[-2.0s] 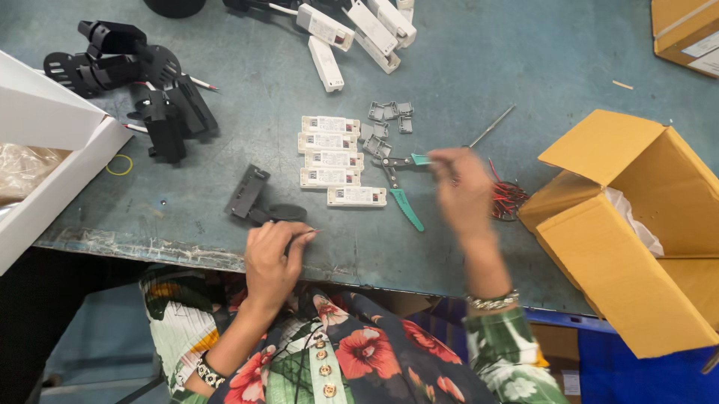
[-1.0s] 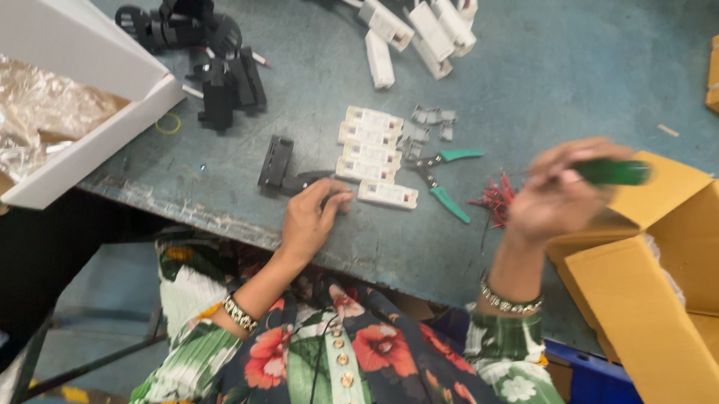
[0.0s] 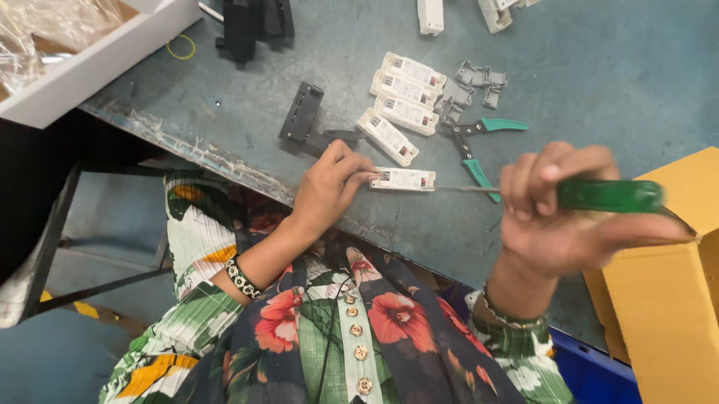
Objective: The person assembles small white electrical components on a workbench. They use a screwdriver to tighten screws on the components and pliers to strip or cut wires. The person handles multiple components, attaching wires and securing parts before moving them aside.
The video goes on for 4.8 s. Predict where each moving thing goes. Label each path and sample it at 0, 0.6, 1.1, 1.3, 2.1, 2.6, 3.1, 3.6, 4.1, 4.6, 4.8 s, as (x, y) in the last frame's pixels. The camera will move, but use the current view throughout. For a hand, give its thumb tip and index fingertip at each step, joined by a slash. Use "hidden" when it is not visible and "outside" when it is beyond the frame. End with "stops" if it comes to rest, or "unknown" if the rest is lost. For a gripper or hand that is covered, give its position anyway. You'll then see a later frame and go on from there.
green-handled screwdriver: (567, 194) (540, 166) (518, 160) (516, 159) (487, 165) (480, 160) (484, 158) (435, 136) (539, 148) (530, 146) (519, 149)
white LED driver module: (403, 180) (404, 180) (404, 180) (404, 181) (404, 182) (400, 182) (401, 181) (340, 181) (406, 177) (414, 177) (412, 178)
black track adapter with white cable: (311, 121) (311, 124) (309, 123) (309, 124) (309, 129) (304, 131) (304, 133) (254, 162) (315, 139) (321, 134) (319, 134)
left hand: (372, 174)/(368, 168) (373, 175)/(367, 170) (373, 176)/(366, 172) (374, 176)/(366, 172) (375, 178)/(368, 172) (376, 179)/(369, 173) (378, 176)/(370, 172) (335, 180)/(328, 176) (386, 178)/(379, 173) stops
right hand: (688, 237)/(550, 183) (662, 184)/(528, 184) (640, 172)/(507, 182) (640, 166)/(503, 180) (594, 168)/(477, 183) (575, 161)/(466, 179) (583, 162)/(472, 177) (500, 119)/(414, 154) (645, 148)/(527, 168) (635, 153)/(533, 160) (656, 152)/(522, 167)

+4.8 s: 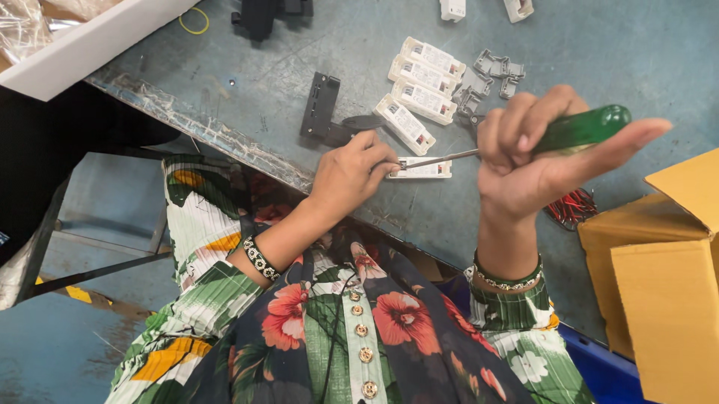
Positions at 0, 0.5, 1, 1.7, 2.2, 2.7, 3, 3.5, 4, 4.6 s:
green-handled screwdriver: (541, 137) (535, 160) (543, 177) (535, 177) (529, 168) (535, 150) (538, 150) (517, 153) (515, 171) (513, 157)
black track adapter with white cable: (329, 116) (334, 111) (342, 108) (345, 115) (345, 111) (347, 105) (347, 104) (347, 107) stops
left hand: (397, 168)/(391, 161) (381, 172)/(390, 165) (383, 174)/(387, 167) (387, 178)/(387, 172) (392, 173)/(388, 168) (392, 167)/(385, 160) (392, 166)/(385, 160) (384, 167)/(383, 161) (379, 180)/(384, 165) (377, 177)/(385, 162)
right hand: (690, 144)/(543, 156) (672, 178)/(528, 178) (698, 209)/(537, 196) (689, 204)/(533, 195) (673, 187)/(526, 186) (678, 162)/(532, 169) (680, 166)/(532, 170) (643, 163)/(509, 170) (642, 189)/(507, 186) (630, 165)/(509, 174)

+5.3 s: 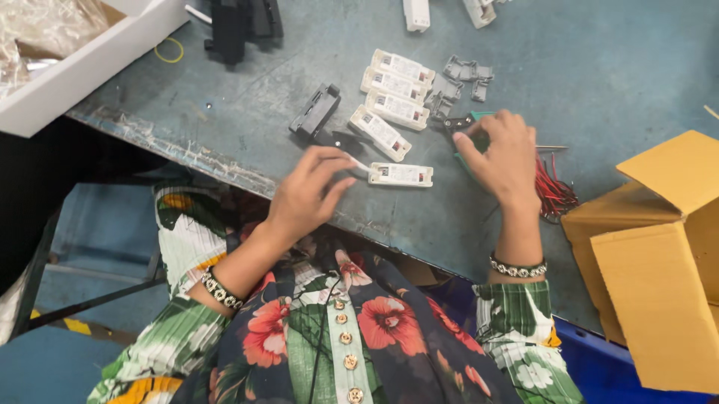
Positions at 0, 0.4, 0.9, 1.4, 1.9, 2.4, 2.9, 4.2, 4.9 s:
green-handled screwdriver: (500, 145) (505, 161) stops
white LED driver module: (401, 175) (401, 175) (401, 175) (401, 175) (401, 175) (401, 175) (390, 185) (400, 182) (393, 187)
black track adapter with white cable: (321, 122) (321, 122) (321, 122) (321, 122) (321, 122) (321, 122) (311, 134) (331, 128) (328, 127)
small gray plastic terminal cover: hidden (446, 100) (392, 191) (379, 210) (379, 201) (383, 188) (389, 184) (392, 184) (382, 186)
left hand: (350, 180)/(351, 162) (347, 174)/(348, 159) (367, 206)/(368, 172) (369, 216)/(369, 201) (373, 210)/(367, 205) (381, 200)/(378, 194) (354, 191)/(356, 183) (363, 184)/(371, 169) (369, 203)/(365, 173)
right hand: (457, 134)/(474, 130) (432, 107)/(437, 83) (404, 196)/(401, 159) (388, 216)/(380, 199) (379, 218)/(383, 191) (385, 207)/(385, 177) (383, 199)/(388, 168) (394, 200)/(399, 168) (373, 196)/(387, 172)

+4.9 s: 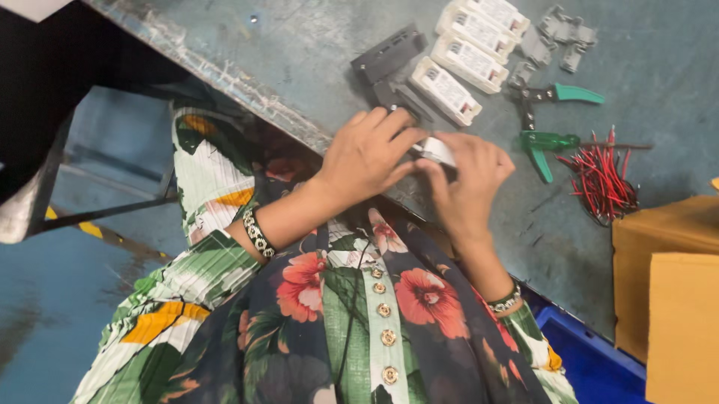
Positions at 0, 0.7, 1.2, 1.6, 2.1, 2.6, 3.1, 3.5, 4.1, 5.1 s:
white LED driver module: (445, 155) (440, 155) (437, 152) (437, 158) (431, 151) (431, 153) (419, 171) (432, 165) (442, 158) (427, 145)
black track adapter with white cable: (391, 70) (388, 70) (393, 75) (393, 84) (388, 76) (387, 80) (375, 98) (389, 92) (397, 85) (380, 69)
small gray plastic terminal cover: (436, 151) (434, 150) (432, 149) (432, 155) (427, 146) (427, 149) (415, 168) (429, 162) (438, 155) (422, 142)
left hand: (417, 168)/(423, 134) (421, 160)/(419, 137) (411, 147)/(412, 141) (413, 156)/(412, 146) (268, 210)/(259, 192) (296, 234)/(295, 220) outside outside outside (8, 93)/outside
right hand: (422, 160)/(444, 137) (419, 152)/(433, 146) (409, 160)/(433, 140) (414, 161)/(429, 149) (406, 150)/(426, 135) (406, 154)/(426, 138) (397, 175)/(418, 157) (409, 167)/(429, 150) (420, 162)/(440, 145) (401, 150)/(423, 131)

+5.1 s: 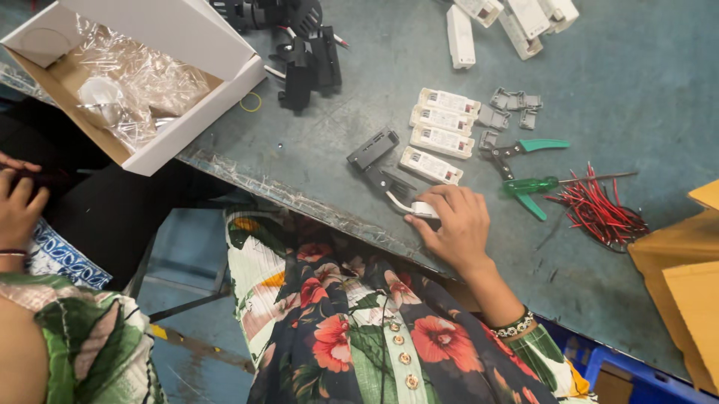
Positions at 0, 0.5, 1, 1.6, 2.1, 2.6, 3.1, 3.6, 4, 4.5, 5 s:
white LED driver module: (429, 210) (432, 214) (432, 213) (430, 216) (435, 214) (428, 223) (446, 180) outside outside outside outside
black track adapter with white cable: (379, 162) (379, 164) (379, 162) (383, 166) (381, 164) (378, 165) (383, 158) outside outside outside outside
small gray plastic terminal cover: (422, 209) (424, 211) (423, 210) (422, 214) (426, 212) (418, 219) (430, 176) outside hidden hidden hidden
black track adapter with white cable: (297, 79) (297, 79) (297, 79) (297, 79) (297, 79) (297, 79) (297, 79) (297, 79) (297, 79) (301, 79) (367, 125)
black track adapter with white cable: (326, 61) (326, 61) (326, 61) (326, 61) (326, 61) (326, 61) (326, 61) (326, 61) (326, 61) (329, 54) (401, 99)
left hand: (144, 237)/(127, 222) (353, 262)/(368, 250) (376, 199)/(373, 181) (383, 208)/(380, 189) (385, 207)/(383, 193) (400, 220)/(403, 208) (347, 178)/(344, 162) (353, 173)/(350, 164) (352, 173)/(350, 165) (351, 173)/(348, 168) (383, 164)/(344, 127)
right hand: (407, 219)/(420, 200) (411, 219)/(423, 203) (410, 222)/(423, 202) (413, 222)/(419, 209) (417, 225)/(430, 201) (401, 231)/(418, 215) (417, 191)/(420, 157) outside outside (329, 78)/(320, 29) (389, 114)/(385, 75)

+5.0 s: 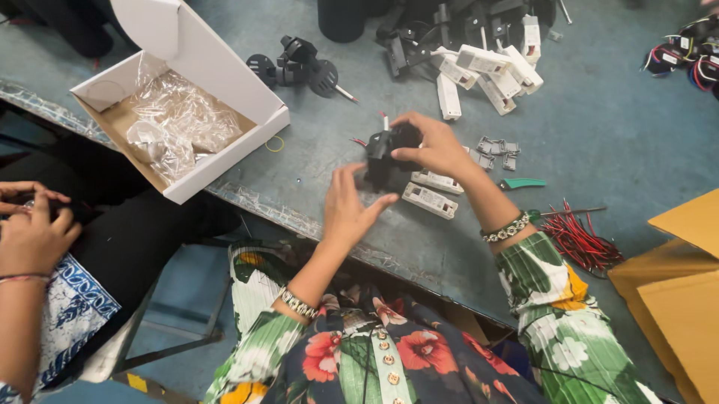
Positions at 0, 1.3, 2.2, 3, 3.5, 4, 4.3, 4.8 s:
green-handled screwdriver: (543, 214) (543, 214) (596, 208) (591, 212) stops
teal-handled wire stripper pliers: (508, 189) (508, 189) (508, 189) (537, 185) (447, 188) (441, 190) (445, 205) (435, 214)
black track adapter with white cable: (381, 160) (405, 237) (407, 219) (385, 222) (385, 222) (383, 224) stops
black track adapter with white cable: (406, 144) (338, 124) stops
left hand: (391, 196)/(359, 164) (400, 188)/(403, 186) (408, 205)/(405, 197) (393, 200)/(394, 195) (398, 200)/(398, 194) (400, 204)/(400, 198) stops
right hand: (395, 156)/(393, 125) (391, 264)/(412, 240) (541, 207)/(570, 181) (513, 189)/(512, 176) (411, 195)/(418, 188) (409, 201)/(415, 187) (443, 217)/(449, 185) (435, 229)/(437, 197)

